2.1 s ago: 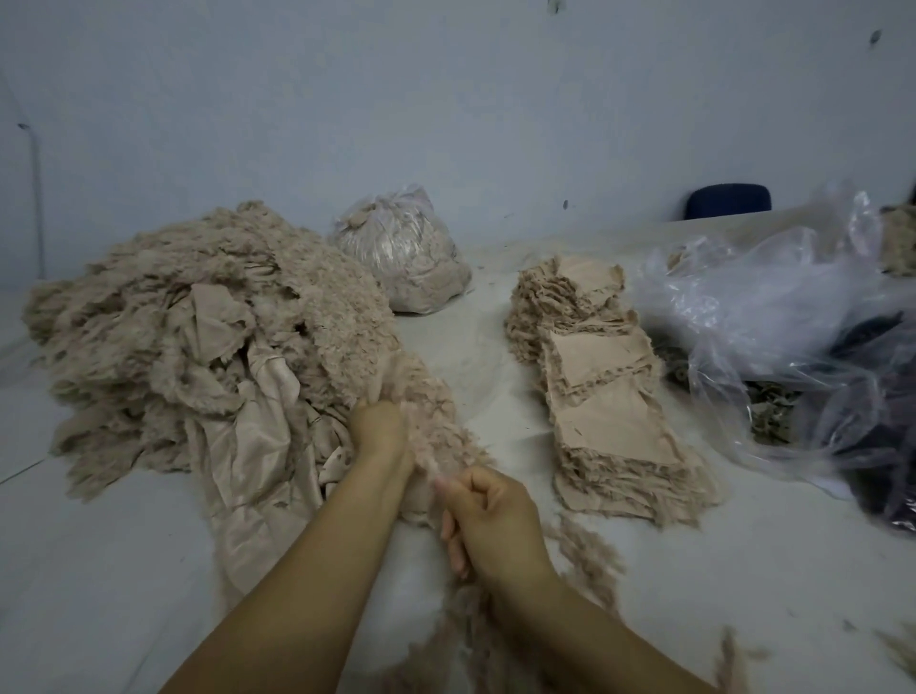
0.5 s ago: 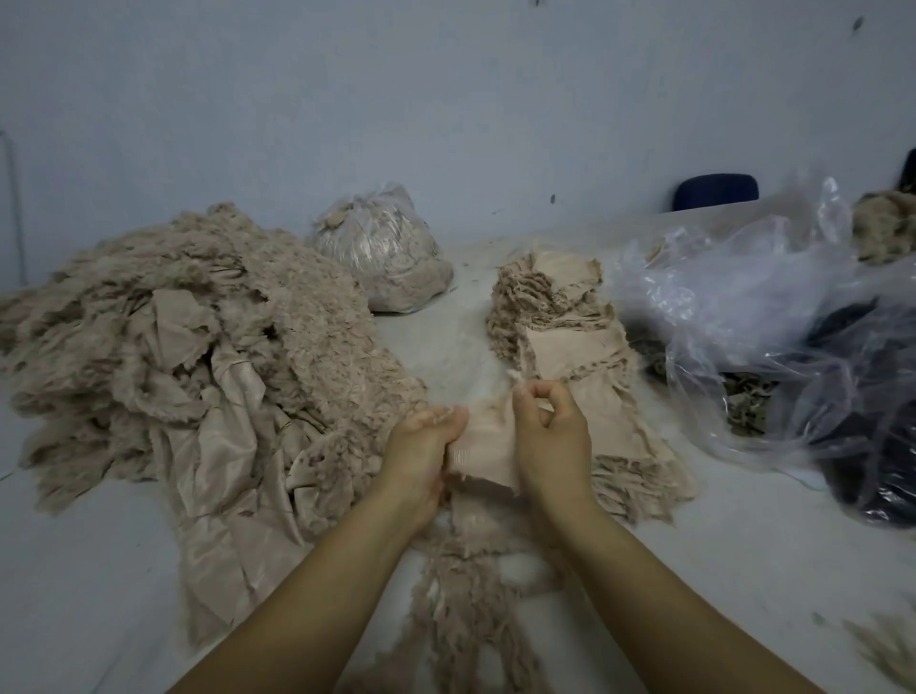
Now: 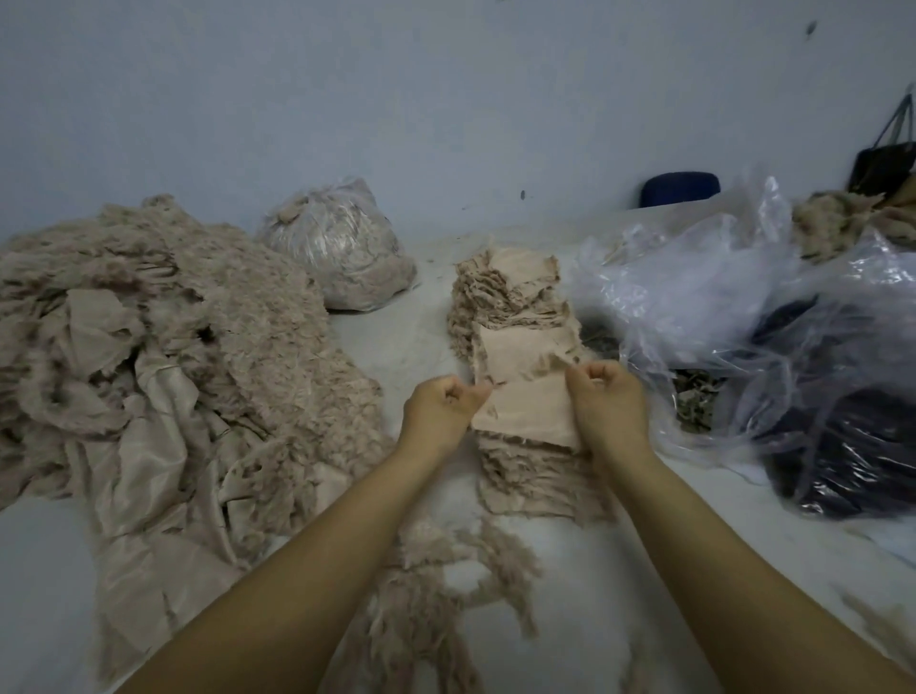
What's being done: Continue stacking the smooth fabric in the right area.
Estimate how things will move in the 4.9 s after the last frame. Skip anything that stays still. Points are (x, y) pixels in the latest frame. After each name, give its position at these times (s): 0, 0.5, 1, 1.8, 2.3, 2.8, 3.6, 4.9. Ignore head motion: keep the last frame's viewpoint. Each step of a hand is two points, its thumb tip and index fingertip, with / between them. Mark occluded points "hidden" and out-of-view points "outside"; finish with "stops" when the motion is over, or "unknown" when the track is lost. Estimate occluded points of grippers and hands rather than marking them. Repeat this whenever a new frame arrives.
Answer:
beige cut fabric piece: (530, 409) (540, 417) (588, 401) (599, 413) stops
stack of beige fabric pieces: (535, 426) (535, 424) (562, 403) (572, 410) stops
long frayed beige fabric sheet: (308, 386) (308, 386) (308, 386) (319, 395) (279, 410) (280, 412) (250, 403) (266, 390)
frayed beige fabric strips: (415, 608) (415, 608) (415, 608) (408, 645) outside (315, 687) outside outside
left hand: (488, 377)/(472, 412) (519, 417)/(481, 422) (569, 396)/(556, 395) (314, 476)/(320, 467) (315, 514)/(339, 510) (281, 537)/(282, 520) (346, 525)/(287, 527) (377, 478)/(369, 446)
right hand: (569, 364)/(567, 381) (567, 415)/(583, 388) (618, 375)/(624, 355) (409, 498)/(405, 475) (362, 584)/(365, 604) (371, 470)/(372, 487) (396, 462)/(396, 485) (362, 465)/(376, 448)

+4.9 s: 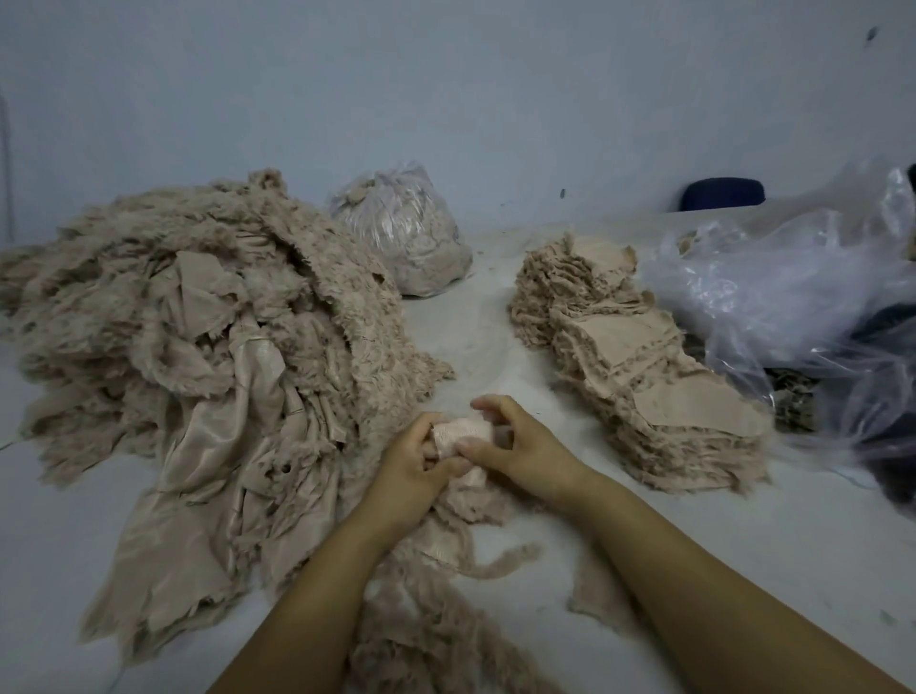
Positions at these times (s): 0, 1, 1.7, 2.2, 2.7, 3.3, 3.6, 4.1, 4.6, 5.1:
beige cut fabric piece: (462, 441) (494, 454) (508, 441) stops
beige cut fabric piece: hidden hidden hidden hidden hidden (466, 490) (522, 487) (489, 507) (552, 525) (537, 487)
long frayed beige fabric sheet: (372, 358) (372, 358) (373, 369) (396, 385) (400, 387) (407, 378) (433, 379) (402, 371) (376, 385) (387, 392)
left hand: (470, 456)/(462, 423) (445, 442)/(447, 456) (426, 521)/(422, 457) (382, 444)/(397, 448) (399, 460)/(412, 470) (397, 439)/(418, 393) (442, 522)/(412, 459) (466, 424)/(465, 446) (428, 422)/(428, 435) (489, 387)/(511, 422)
right hand: (455, 442)/(465, 427) (526, 428)/(544, 421) (402, 431)/(416, 461) (477, 437)/(474, 459) (484, 425)/(477, 425) (477, 464)/(484, 462) (547, 444)/(535, 447) (502, 452)/(499, 468) (527, 444)/(529, 472) (536, 447)/(543, 455)

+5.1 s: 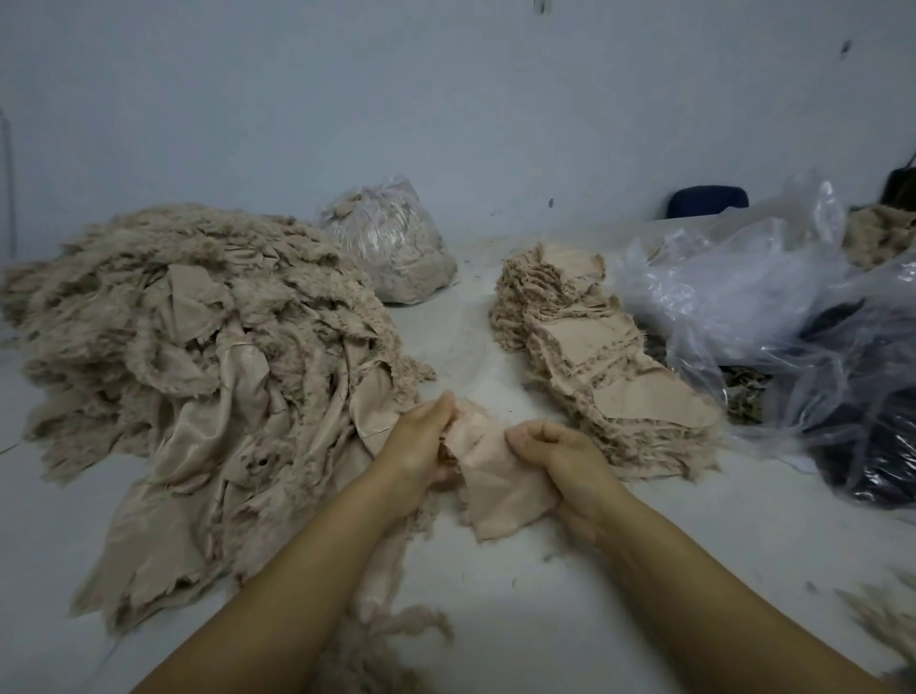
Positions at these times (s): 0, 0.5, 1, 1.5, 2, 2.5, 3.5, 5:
beige cut fabric piece: (464, 431) (464, 431) (464, 431) (501, 441) (504, 471) (638, 379) (646, 379) (646, 379)
beige cut fabric piece: (498, 475) (508, 444) (618, 378) (617, 388) (646, 382) hidden hidden hidden
beige cut fabric piece: hidden hidden hidden hidden hidden hidden (449, 466) (435, 426)
long frayed beige fabric sheet: (365, 389) (365, 389) (365, 389) (365, 389) (365, 389) (365, 389) (402, 386) (382, 370)
left hand: (456, 385)/(476, 417) (469, 400)/(466, 436) (577, 351)/(565, 389) (495, 430)/(479, 449) (505, 437)/(496, 442) (535, 378)/(540, 378) (438, 462)/(420, 440) (411, 449)/(422, 415)
right hand: (498, 439)/(504, 446) (539, 410)/(532, 419) (640, 342)/(643, 356) (608, 352)/(612, 349) (503, 420)/(520, 440) (642, 339)/(669, 336) (482, 475)/(484, 469) (457, 474)/(437, 450)

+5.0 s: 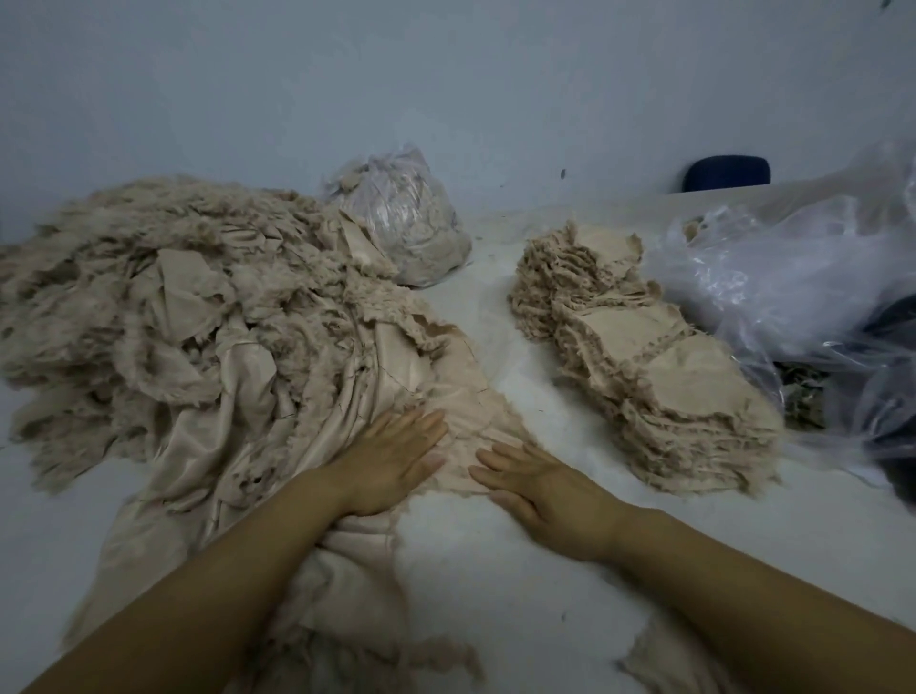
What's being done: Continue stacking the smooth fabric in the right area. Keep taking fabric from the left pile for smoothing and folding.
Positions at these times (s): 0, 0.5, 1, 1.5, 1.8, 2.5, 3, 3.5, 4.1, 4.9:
beige cut fabric piece: (472, 441) (511, 495) (553, 515) (553, 515) (553, 515) (553, 515) (553, 515) (553, 515) (558, 563) (577, 577)
beige cut fabric piece: hidden hidden hidden (435, 517) (416, 466) (447, 528) (481, 487) (545, 425) (701, 383) (701, 383)
long frayed beige fabric sheet: (401, 365) (403, 355) (387, 371) (396, 373) (396, 373) (402, 384) (402, 384) (402, 384) (402, 384) (382, 401)
left hand: (435, 453)/(444, 414) (464, 433)/(460, 397) (388, 493)/(406, 459) (423, 500)/(431, 453) (392, 485)/(405, 439) (414, 558)/(416, 552) (505, 516)/(514, 516) (483, 566)/(470, 554) (496, 509)/(485, 504) (316, 545)/(338, 522)
right hand: (490, 485)/(464, 456) (503, 504)/(479, 476) (493, 596)/(463, 515) (444, 564)/(435, 532) (438, 608)/(421, 548) (460, 466)/(475, 476) (507, 429)/(509, 434) (577, 380)/(580, 365) (533, 450)/(525, 431) (443, 499)/(439, 505)

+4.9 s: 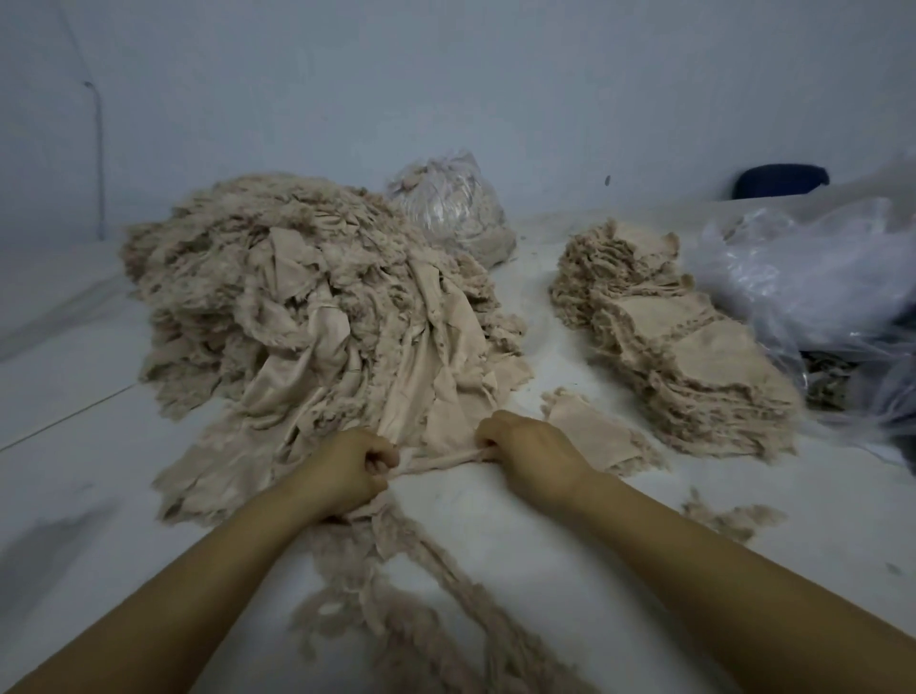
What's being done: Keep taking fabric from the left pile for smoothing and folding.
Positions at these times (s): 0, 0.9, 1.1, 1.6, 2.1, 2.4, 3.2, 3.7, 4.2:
beige cut fabric piece: hidden hidden hidden (448, 485) (434, 450) (454, 460) (588, 421) stops
long frayed beige fabric sheet: (441, 358) (447, 356) (443, 348) (451, 357) (454, 351) (456, 341) (449, 359) (445, 351) (431, 350)
frayed beige fabric strips: (429, 608) (430, 593) (437, 584) (433, 573) stops
left hand: (381, 472)/(398, 457) (470, 446)/(463, 440) (459, 427)/(457, 437) (446, 433)/(443, 446) (435, 399)/(437, 416) (478, 408)/(483, 414) (474, 481)/(480, 493) (458, 388)/(462, 412) (449, 392)/(445, 383)
right hand: (488, 443)/(483, 448) (432, 529)/(434, 530) (440, 543)/(443, 545) (468, 475)/(483, 477) (474, 471)/(473, 463) (473, 407)/(464, 423) (476, 452)/(460, 440) (476, 446)/(470, 453) (469, 433)/(478, 420)

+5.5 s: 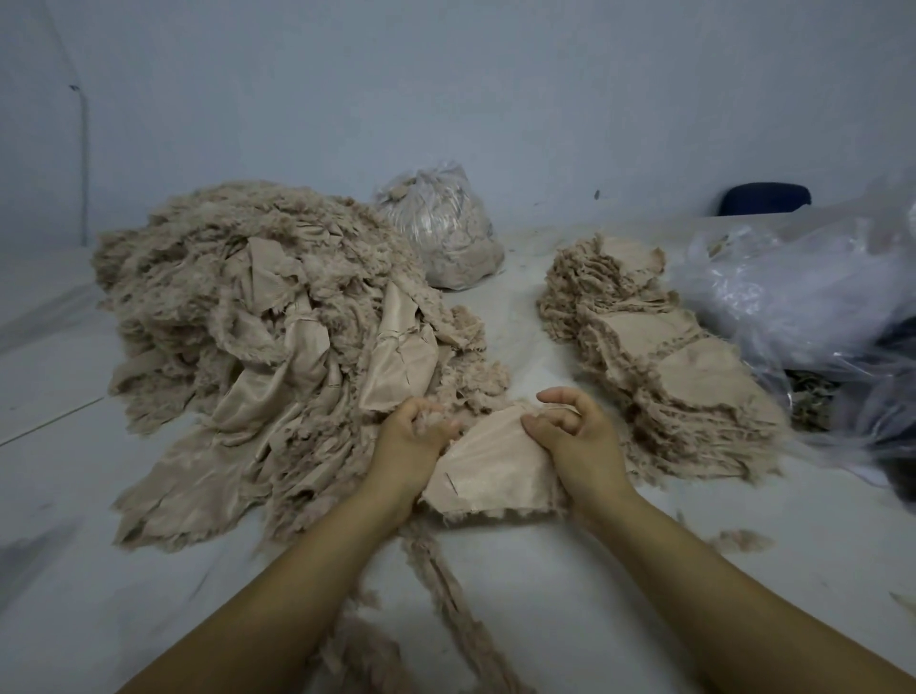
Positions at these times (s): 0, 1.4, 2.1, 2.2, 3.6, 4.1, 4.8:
beige cut fabric piece: (494, 469) (580, 438) stops
beige cut fabric piece: hidden (455, 463) (420, 437) (447, 454) (459, 445) (454, 466) (472, 517)
left hand: (458, 416)/(451, 415) (443, 395)/(454, 404) (402, 381)/(417, 395) (450, 387)/(460, 407) (468, 512)/(476, 520) (445, 400)/(446, 396) (399, 419)/(392, 397)
right hand: (523, 415)/(535, 400) (486, 472)/(511, 464) (479, 552)/(487, 561) (482, 479)/(496, 500) (476, 437)/(483, 446) (478, 471)/(487, 478) (458, 477)/(490, 457)

